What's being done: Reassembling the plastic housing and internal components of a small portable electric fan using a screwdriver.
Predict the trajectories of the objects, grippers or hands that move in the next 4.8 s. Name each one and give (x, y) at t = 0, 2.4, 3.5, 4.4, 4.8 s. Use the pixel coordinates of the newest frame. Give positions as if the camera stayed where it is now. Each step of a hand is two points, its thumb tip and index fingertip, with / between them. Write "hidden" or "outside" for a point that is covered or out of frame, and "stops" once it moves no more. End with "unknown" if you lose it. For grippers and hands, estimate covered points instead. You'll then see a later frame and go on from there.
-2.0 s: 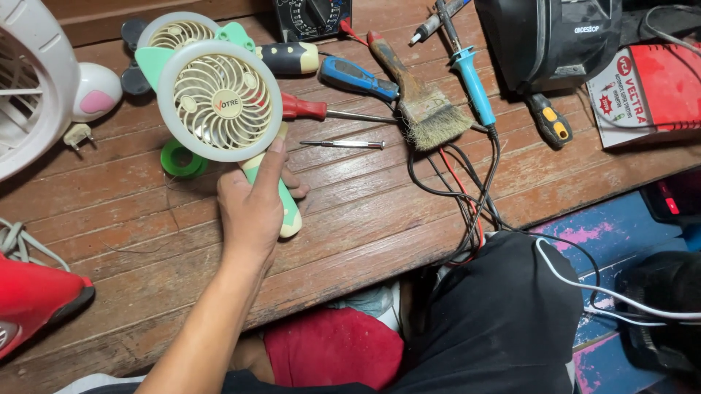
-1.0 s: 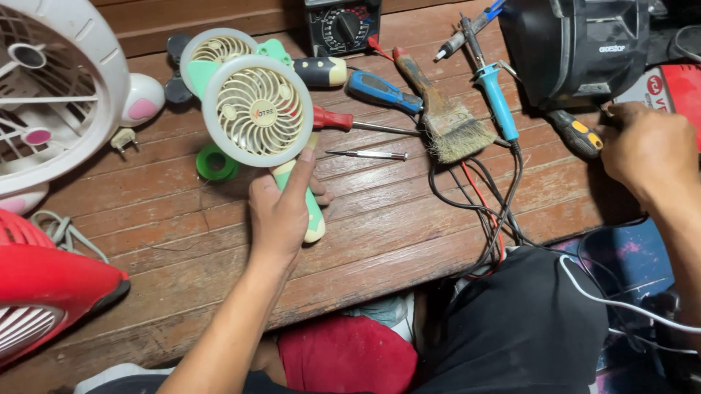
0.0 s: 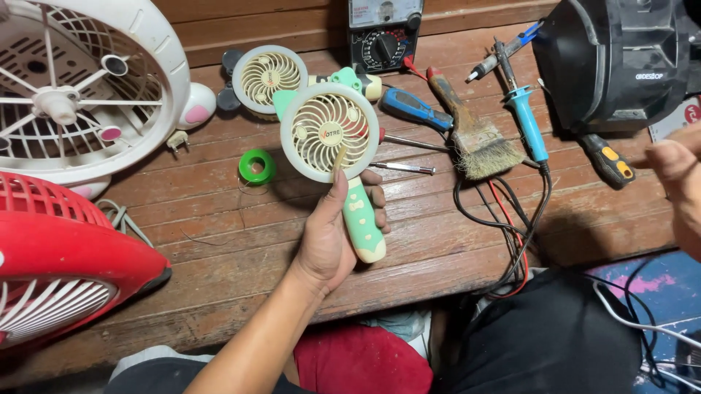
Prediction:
mint green handheld fan with cat ears: (336, 156) (415, 150) (443, 190) (433, 180) (431, 182)
black charging cable: hidden outside (465, 231) (449, 225) (446, 224)
left hand: (340, 171)/(375, 180) (424, 222)/(397, 183) (437, 258)/(431, 225) (437, 254)/(416, 216) (434, 253)/(413, 217)

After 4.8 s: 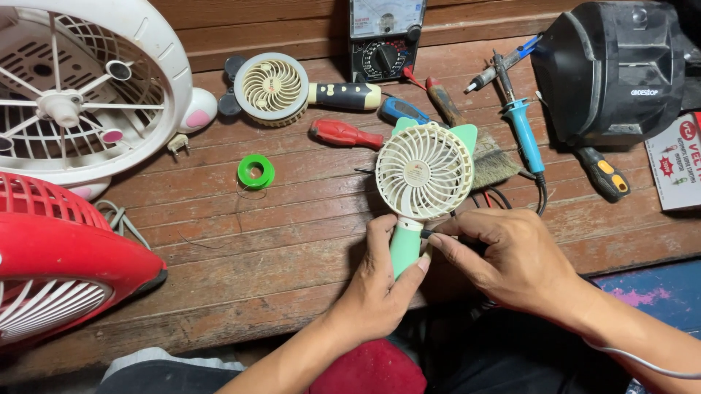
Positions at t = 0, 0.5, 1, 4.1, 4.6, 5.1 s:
mint green handheld fan with cat ears: (421, 192) (416, 191) (389, 172) hidden (694, 112) (694, 112)
black charging cable: (432, 234) (427, 234) (517, 270) (629, 219) stops
left hand: (422, 262)/(403, 225) (421, 262)/(397, 225) (399, 230)/(396, 200) (417, 235)/(415, 208) (416, 233)/(414, 206) (367, 182)/(368, 172)
right hand: (436, 244)/(436, 235) (430, 246)/(424, 229) (535, 197)/(513, 205) unknown

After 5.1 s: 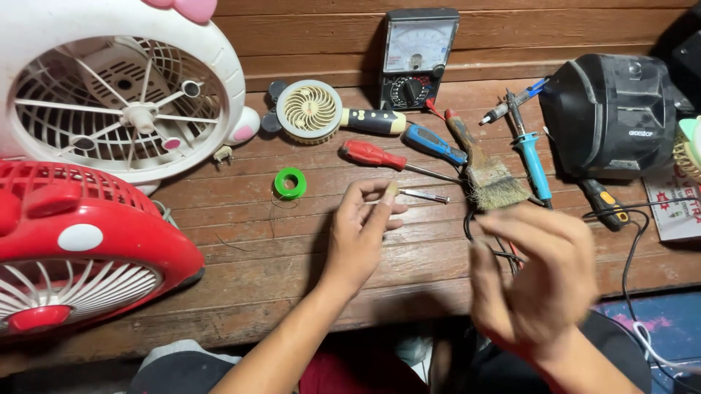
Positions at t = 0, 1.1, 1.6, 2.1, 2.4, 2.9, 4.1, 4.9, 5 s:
navy and cream handheld fan with mouse ears: (323, 113) (343, 109) (356, 175) (334, 149) (331, 153) (343, 149) (339, 151) (309, 160) (310, 162)
small silver precision screwdriver: (419, 195) (419, 195) (419, 195) (419, 195) (419, 195) (408, 192) (406, 211) (408, 215) (410, 215)
left hand: (391, 196)/(391, 187) (351, 170)/(354, 173) (374, 201)/(412, 179) (340, 174)/(367, 186) (335, 175)/(359, 188) (327, 175)/(367, 187) (336, 180)/(366, 189) (338, 182)/(349, 183) (343, 184)/(355, 184)
right hand: (487, 247)/(497, 231) (388, 146)/(400, 122) (423, 216)/(399, 242) (447, 184)/(442, 179) (445, 185)/(445, 176) (422, 201)/(428, 192) (414, 220)/(416, 218) (409, 220)/(420, 225) (409, 220)/(420, 224)

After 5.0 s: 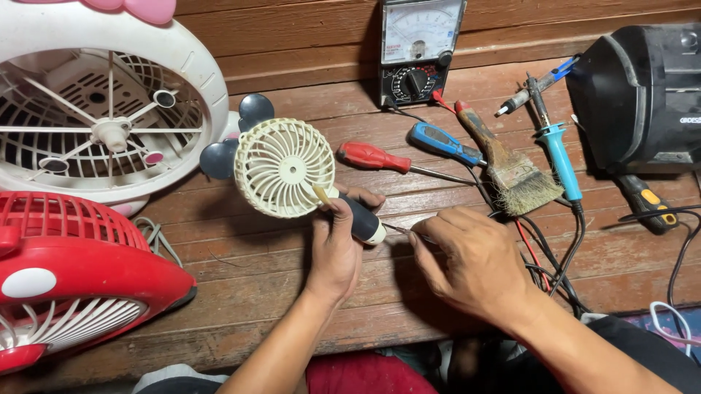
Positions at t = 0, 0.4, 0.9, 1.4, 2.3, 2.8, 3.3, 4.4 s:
navy and cream handheld fan with mouse ears: (296, 176) (303, 242) (304, 266) (317, 282) (315, 279) (317, 278) (312, 282) (308, 275)
small silver precision screwdriver: (412, 233) (424, 217) (432, 212) (432, 220) (428, 217) (418, 214) stops
left hand: (335, 197)/(352, 194) (381, 207)/(362, 207) (396, 210)/(385, 187) (402, 219)/(395, 193) (397, 218)/(391, 189) (389, 222)/(385, 183) (387, 224)/(379, 173) (376, 222)/(378, 176)
right hand: (412, 236)/(425, 239) (424, 222)/(426, 222) (425, 214)/(425, 217) (423, 213)/(428, 234) (420, 210)/(420, 225) (426, 207)/(430, 231) (418, 217)/(420, 218) (415, 216)/(419, 220)

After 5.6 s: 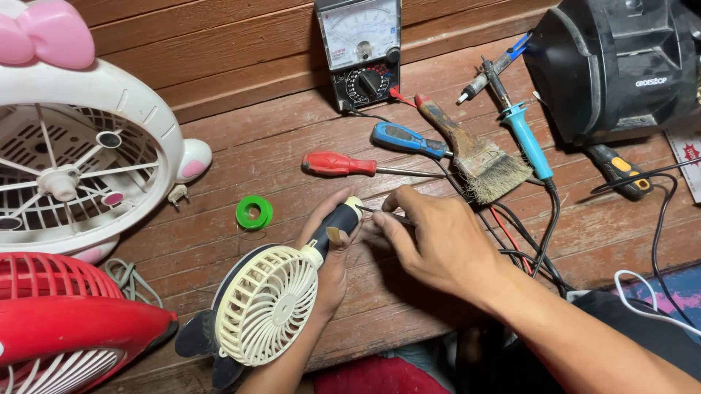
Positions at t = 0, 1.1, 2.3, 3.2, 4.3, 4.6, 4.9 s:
left hand: (336, 229)/(339, 188) (340, 225)/(345, 188) (343, 221)/(341, 189) (346, 222)/(343, 190) stops

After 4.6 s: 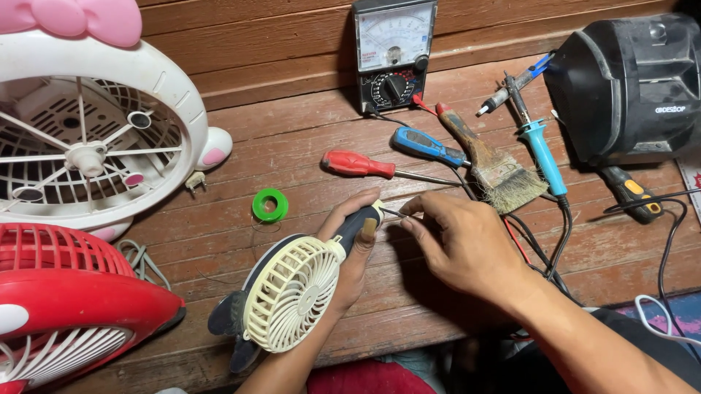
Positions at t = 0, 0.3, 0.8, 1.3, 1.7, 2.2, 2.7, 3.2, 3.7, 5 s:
navy and cream handheld fan with mouse ears: (298, 282) (297, 282) (292, 281) (275, 264) (268, 262) (279, 269) (289, 281) (297, 289) (280, 279) (284, 284)
small silver precision screwdriver: (410, 218) (407, 218) (411, 213) (405, 217) (398, 226) (402, 226) (400, 227) (398, 227) (387, 224) (386, 226)
left hand: (370, 221)/(369, 195) (371, 222)/(370, 196) (361, 218)/(363, 194) (338, 209)/(352, 190) (323, 212)/(348, 192) (344, 214)/(357, 193) (356, 226)/(362, 196) (362, 233)/(366, 200) (352, 228)/(359, 196) (354, 227)/(359, 196)
right hand: (409, 223)/(405, 217) (410, 222)/(406, 221) (411, 218)/(408, 211) (407, 223)/(402, 216) (398, 230)/(396, 228) (397, 231)/(394, 229) (409, 221)/(409, 240) (403, 226)/(406, 236) (404, 234)/(393, 233) (400, 234)/(393, 235)

